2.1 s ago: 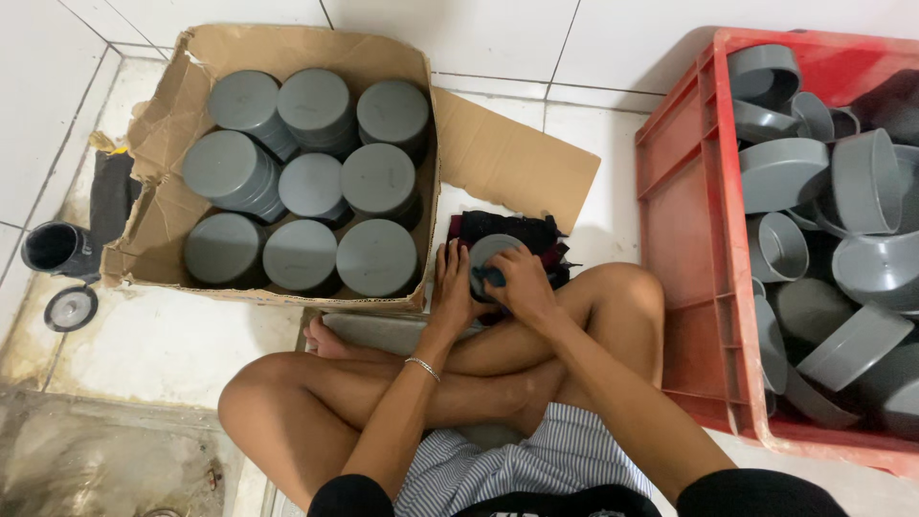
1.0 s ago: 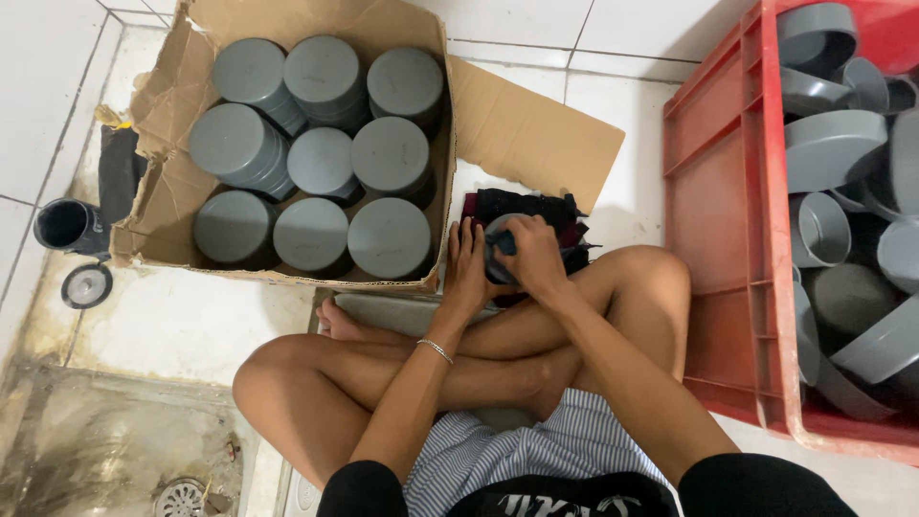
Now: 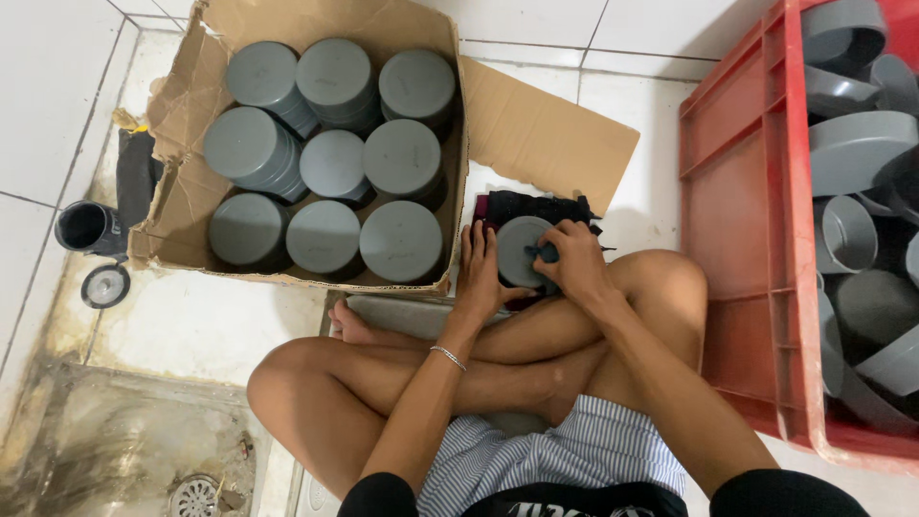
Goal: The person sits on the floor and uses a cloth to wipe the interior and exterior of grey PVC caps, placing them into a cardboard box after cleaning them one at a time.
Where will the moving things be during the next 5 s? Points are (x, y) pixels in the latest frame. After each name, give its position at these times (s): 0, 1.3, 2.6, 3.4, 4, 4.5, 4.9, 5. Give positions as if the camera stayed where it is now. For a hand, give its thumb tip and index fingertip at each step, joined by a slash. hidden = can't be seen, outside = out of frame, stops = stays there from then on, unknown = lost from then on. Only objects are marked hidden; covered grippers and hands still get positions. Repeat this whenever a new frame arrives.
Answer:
blue wiping cloth: (544, 253) (534, 234) (529, 241) (522, 269) (517, 268) (507, 251) (532, 237) (521, 240)
left hand: (533, 294)/(492, 229) (533, 298)/(491, 230) (534, 296)/(491, 229) (515, 292)/(490, 232) (517, 288)/(489, 233) (515, 290)/(489, 232) (531, 296)/(491, 230) (527, 298)/(491, 231)
right hand: (537, 260)/(545, 248) (530, 240)/(538, 228) (521, 245)/(527, 236) (511, 275)/(518, 267) (508, 274)/(514, 264) (503, 260)/(510, 241) (529, 246)/(537, 229) (518, 251)/(525, 233)

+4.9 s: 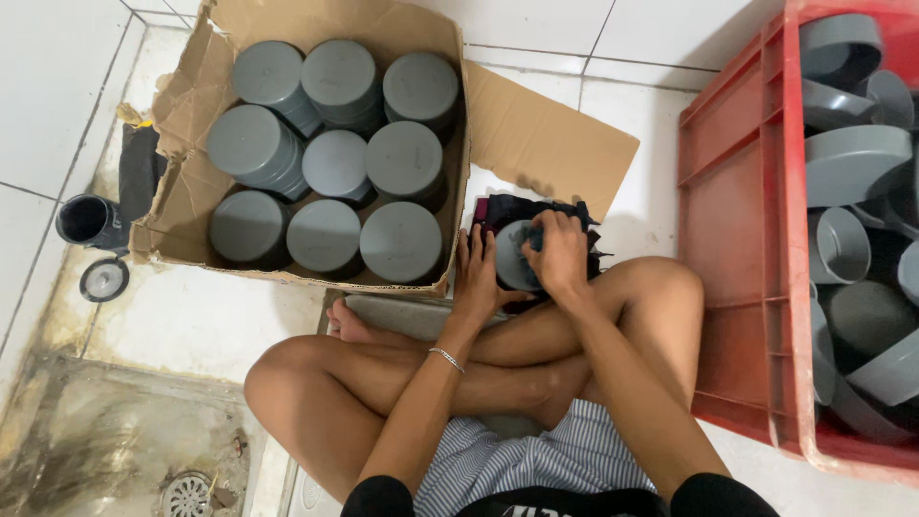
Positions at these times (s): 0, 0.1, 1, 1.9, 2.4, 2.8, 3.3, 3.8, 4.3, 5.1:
grey PVC cap: (518, 254) (517, 253) (522, 252) (524, 232) (526, 239) (532, 237) (518, 246) (522, 241) stops
blue wiping cloth: (531, 238) (520, 241) (551, 250) (570, 237) (571, 243) (539, 260) (552, 247) (565, 247) (535, 260) (567, 244)
left hand: (529, 297)/(491, 231) (526, 299)/(490, 232) (535, 289)/(494, 233) (517, 254)/(499, 218) (521, 264)/(504, 231) (517, 267)/(510, 232) (524, 264)/(507, 231) (516, 266)/(498, 235) (508, 269)/(502, 235) (535, 257)/(517, 221)
right hand: (528, 247)/(537, 231) (517, 252)/(525, 235) (541, 242)/(546, 233) (559, 220)/(564, 209) (557, 222)/(564, 213) (517, 253)/(520, 246) (533, 237)/(544, 225) (563, 219)/(568, 217) (515, 249)/(520, 242) (558, 231)/(567, 219)

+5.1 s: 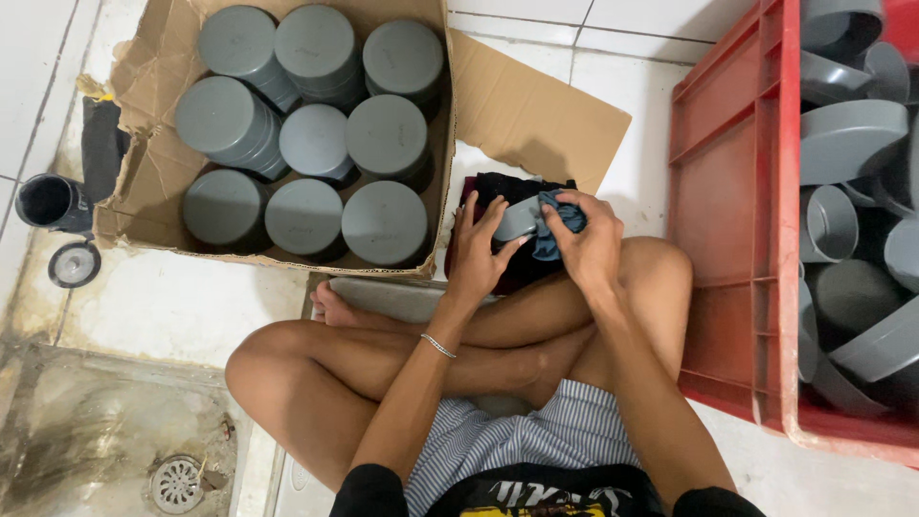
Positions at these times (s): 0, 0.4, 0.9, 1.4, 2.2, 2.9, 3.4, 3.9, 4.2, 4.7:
blue wiping cloth: (557, 224) (559, 226) (524, 240) (564, 219) (532, 238) (526, 243) (555, 229) (530, 238) (520, 240) (549, 235)
left hand: (525, 237)/(506, 200) (513, 240)/(493, 209) (503, 252)/(490, 218) (512, 235)/(486, 211) (508, 249)/(502, 211) (500, 254)/(493, 216) (504, 243)/(474, 200) (505, 247)/(503, 206) (489, 255)/(497, 209) (507, 241)/(489, 211)
right hand: (548, 210)/(558, 198) (548, 207)/(558, 192) (509, 231)/(513, 217) (564, 188)/(570, 179) (518, 224)/(520, 208) (506, 239)/(508, 222) (553, 199)/(562, 188) (513, 228)/(517, 209) (505, 228)/(509, 210) (555, 201)/(555, 192)

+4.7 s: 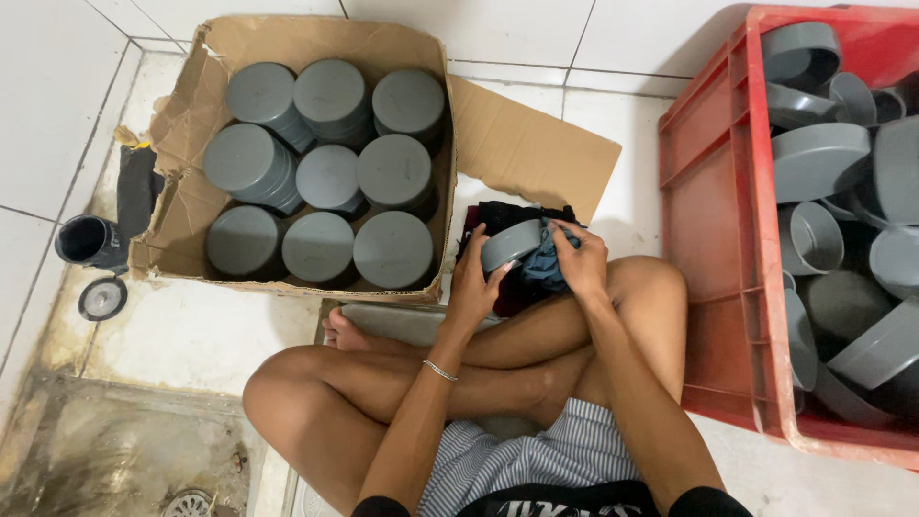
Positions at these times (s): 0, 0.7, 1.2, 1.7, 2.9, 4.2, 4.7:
grey PVC cap: (511, 246) (522, 241) (517, 241) (530, 239) (513, 244) (518, 240) (519, 231)
blue wiping cloth: (549, 258) (534, 257) (555, 253) (544, 256) (549, 251) (554, 254) (543, 279)
left hand: (509, 264)/(491, 237) (511, 269)/(502, 233) (515, 258)/(491, 221) (519, 263)/(509, 225) (510, 264)/(490, 237) (517, 260)/(494, 232) (501, 248)/(485, 239)
right hand: (552, 227)/(552, 219) (518, 243)/(519, 231) (556, 219)/(561, 211) (527, 243)/(533, 230) (542, 223)/(545, 214) (555, 217)/(558, 211) (546, 231)/(549, 223)

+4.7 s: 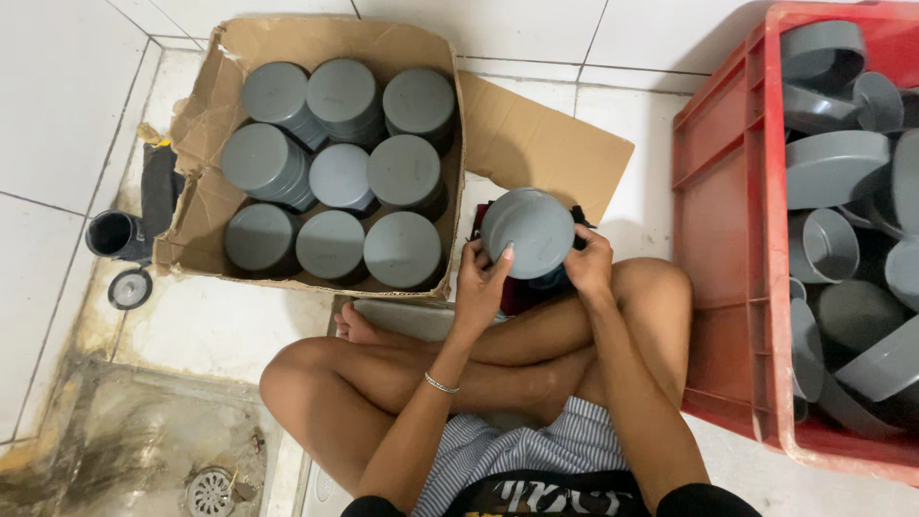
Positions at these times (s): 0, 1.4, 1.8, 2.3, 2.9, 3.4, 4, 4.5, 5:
grey PVC cap: (527, 233) (389, 181) (318, 160) (309, 162) (325, 163) stops
blue wiping cloth: (551, 280) (548, 262) stops
left hand: (508, 251)/(493, 241) (361, 246)/(331, 233) (314, 208)/(264, 145) (313, 203)/(280, 162) (327, 205)/(309, 169) (328, 207)/(308, 170) (383, 192)/(380, 175) (544, 170)/(550, 167) (758, 186)/(764, 175)
right hand: (555, 232)/(558, 224) (403, 238)/(406, 130) (346, 207)/(323, 112) (335, 199)/(313, 123) (346, 194)/(327, 142) (347, 195)/(331, 142) (391, 194)/(389, 173) (563, 182)/(558, 171) (779, 205)/(783, 182)

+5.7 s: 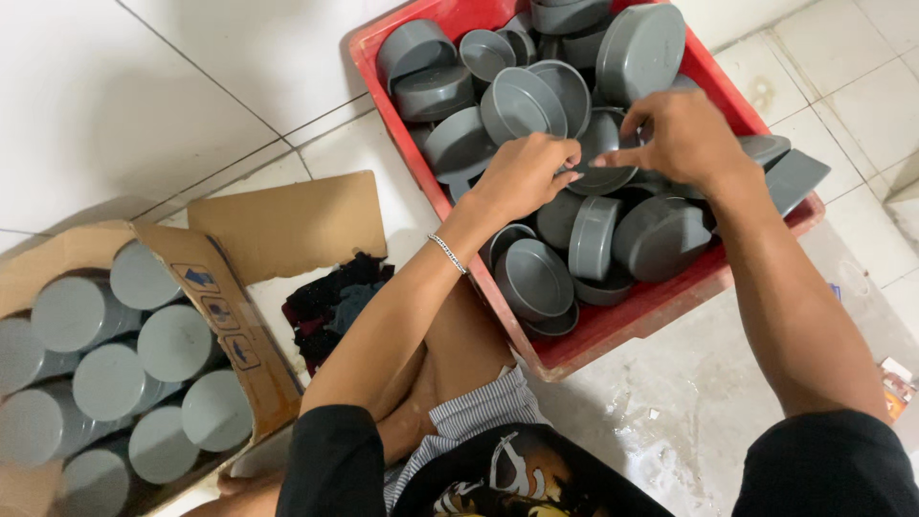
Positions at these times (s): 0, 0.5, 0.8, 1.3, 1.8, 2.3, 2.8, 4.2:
blue wiping cloth: (352, 306) (352, 306) (352, 306) (352, 306) (352, 306) (352, 306) (360, 300) (311, 333)
grey PVC cap: (642, 53) (643, 58) (638, 63) (485, 153) (348, 266) (330, 323) (331, 325) (344, 331)
left hand: (573, 175)/(564, 169) (597, 106)/(616, 21) (596, 120)/(617, 6) (465, 230)/(444, 120) (360, 330)/(305, 258) (336, 375)/(281, 330) (345, 375)/(284, 339) (357, 363)/(292, 339)
right hand: (600, 168)/(633, 142) (615, 111)/(665, 14) (614, 130)/(638, 4) (494, 228)/(444, 145) (368, 325)/(312, 277) (375, 345)/(347, 285) (369, 310)/(353, 294) (333, 340)/(302, 319)

